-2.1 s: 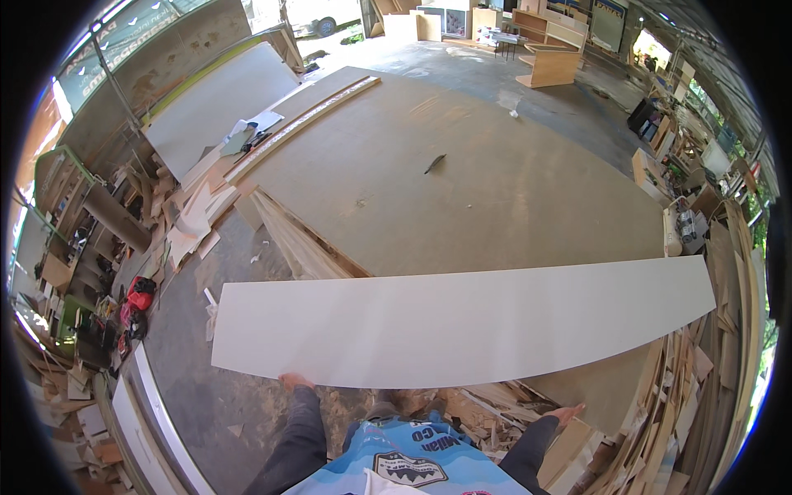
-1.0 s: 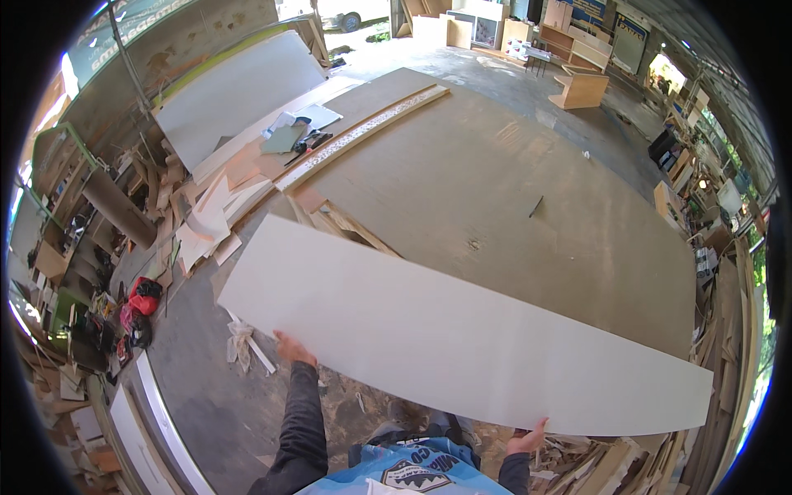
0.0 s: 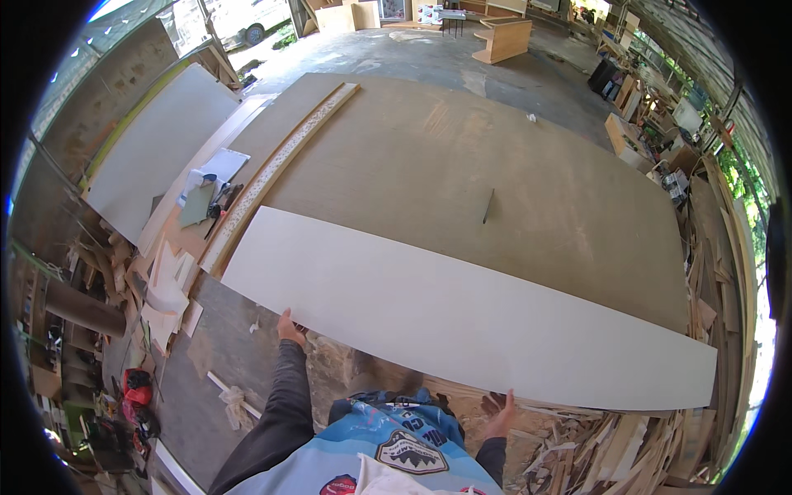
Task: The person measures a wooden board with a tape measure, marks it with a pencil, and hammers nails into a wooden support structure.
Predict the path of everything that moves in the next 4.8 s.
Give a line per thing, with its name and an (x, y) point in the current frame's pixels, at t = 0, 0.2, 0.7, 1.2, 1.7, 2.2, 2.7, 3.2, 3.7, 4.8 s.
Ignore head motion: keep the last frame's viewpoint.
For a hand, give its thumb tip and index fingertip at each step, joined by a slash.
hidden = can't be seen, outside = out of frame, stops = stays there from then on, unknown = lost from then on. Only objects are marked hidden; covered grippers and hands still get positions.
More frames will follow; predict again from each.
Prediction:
long white board: (468, 322) (464, 323) (458, 312) (455, 307) (428, 290) (464, 303) (459, 301) (439, 293) (433, 287) (454, 291)
left hand: (287, 308)/(295, 310) (289, 307)/(293, 308) (288, 303)/(287, 308) (312, 297)/(314, 303) (290, 292)/(292, 295) (303, 300)/(291, 300) (315, 289)/(313, 293) (331, 290)/(321, 299) (325, 286)/(311, 296) (315, 278)/(300, 287)
right hand: (513, 390)/(501, 390) (522, 384)/(515, 384) (511, 382)/(508, 398) (515, 376)/(507, 382) (539, 375)/(525, 383) (502, 380)/(501, 397) (540, 378)/(534, 382) (541, 372)/(530, 381) (532, 367)/(526, 374) (519, 358)/(514, 367)

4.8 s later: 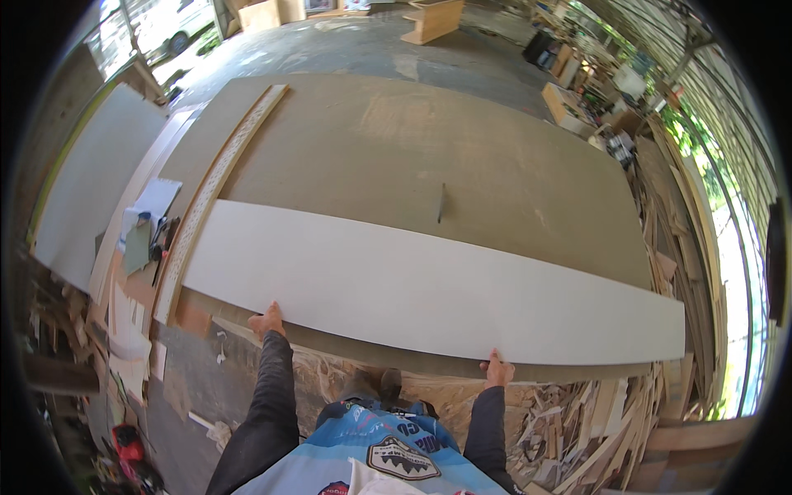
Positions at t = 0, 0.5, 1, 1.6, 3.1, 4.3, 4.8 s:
long white board: (418, 293) (428, 309) (428, 309) (428, 309) (411, 289) (430, 270) (445, 265)
left hand: (274, 302)/(260, 314) outside unknown
right hand: (494, 348)/(491, 357) outside outside (484, 409)/(495, 399) (547, 370)/(536, 330) (546, 353)/(536, 307) (545, 348)/(535, 302)

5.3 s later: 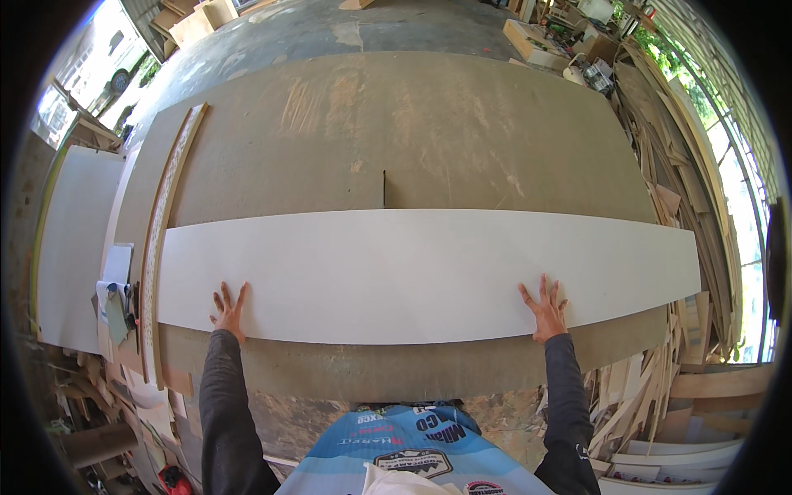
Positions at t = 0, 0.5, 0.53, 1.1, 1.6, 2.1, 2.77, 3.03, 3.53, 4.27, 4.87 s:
long white board: (398, 276) (398, 265) (398, 264) (396, 255) (391, 251) (387, 249) (401, 244) (394, 236) (394, 232) (390, 226) (389, 225)
right hand: (540, 334)/(520, 285) (539, 326)/(520, 275) (539, 325)/(520, 275) (541, 316)/(519, 267) (540, 314)/(520, 263) (544, 308)/(524, 258) unknown

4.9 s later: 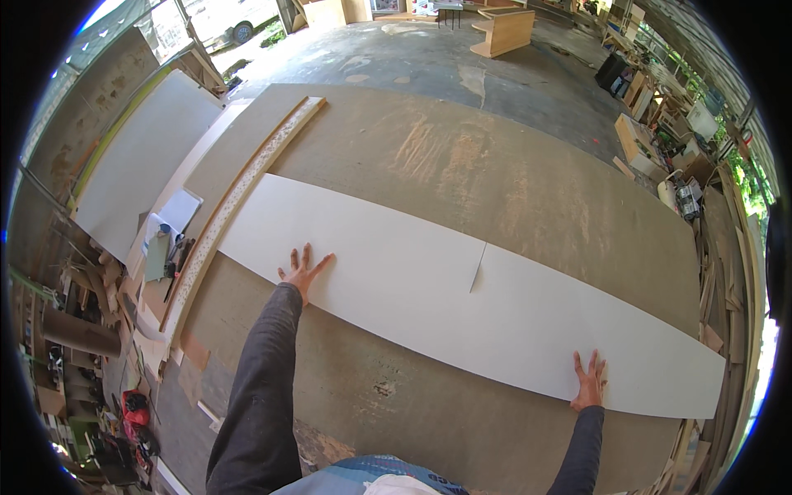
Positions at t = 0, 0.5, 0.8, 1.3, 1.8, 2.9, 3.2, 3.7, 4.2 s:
long white board: (471, 309) (473, 305) (474, 304) (473, 301) (474, 303) (477, 293) (479, 290) (478, 289) (479, 284)
right hand: (576, 404)/(576, 353) (575, 404)/(576, 351) (574, 404)/(575, 350) (577, 400)/(577, 348) (578, 399)/(579, 347) (579, 392)/(579, 339) (577, 392)/(579, 339) (578, 388)/(580, 334) (580, 383)/(581, 330)

